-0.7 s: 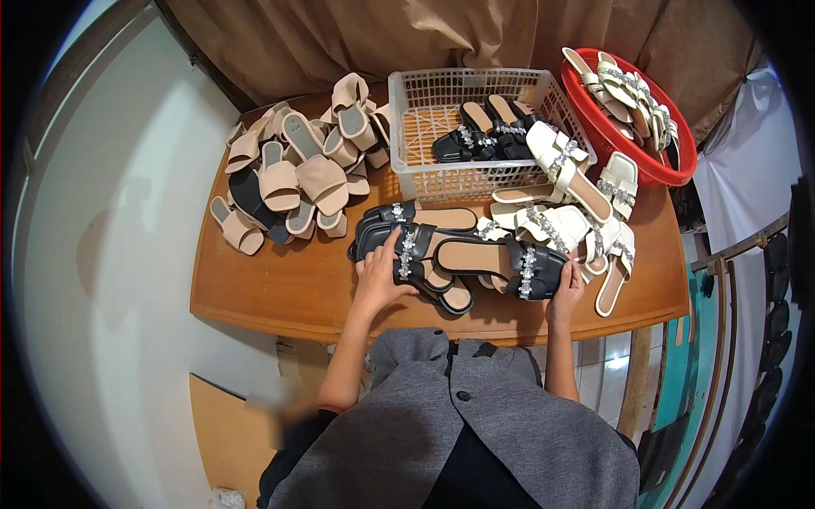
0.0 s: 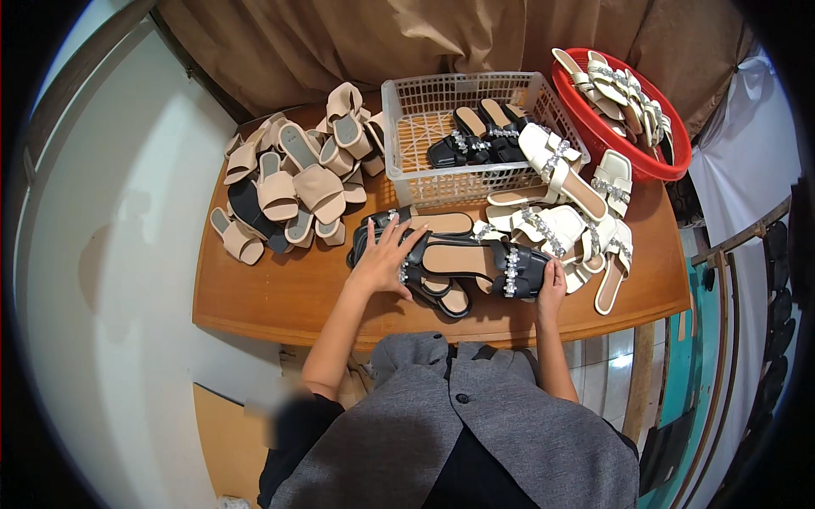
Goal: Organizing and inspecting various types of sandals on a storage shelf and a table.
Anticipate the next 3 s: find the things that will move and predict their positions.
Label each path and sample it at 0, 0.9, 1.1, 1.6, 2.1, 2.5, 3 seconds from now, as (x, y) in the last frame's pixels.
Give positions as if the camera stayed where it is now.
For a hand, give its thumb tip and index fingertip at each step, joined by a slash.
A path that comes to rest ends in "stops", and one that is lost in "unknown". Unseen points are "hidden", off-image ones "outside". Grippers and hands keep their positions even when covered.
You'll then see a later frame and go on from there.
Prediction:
black rhinestone sandal: (485, 265) (465, 253) (450, 247) (434, 234) (434, 238) (452, 265) (490, 288)
black rhinestone slingback sandal: (413, 258) (409, 257) (404, 251) (396, 243) (391, 248) (401, 276) (444, 287)
left hand: (408, 296)/(421, 225) (404, 278)/(414, 230) (399, 273)/(409, 226) (396, 267)/(400, 220) (382, 281)/(355, 228) (392, 309)/(367, 252) (425, 314)/(416, 263)
right hand: (550, 263)/(546, 255) (522, 243)/(514, 236) (504, 235)/(497, 229) (477, 218)/(474, 216) (480, 219)/(476, 220) (499, 240)/(494, 239) (537, 283)/(536, 275)

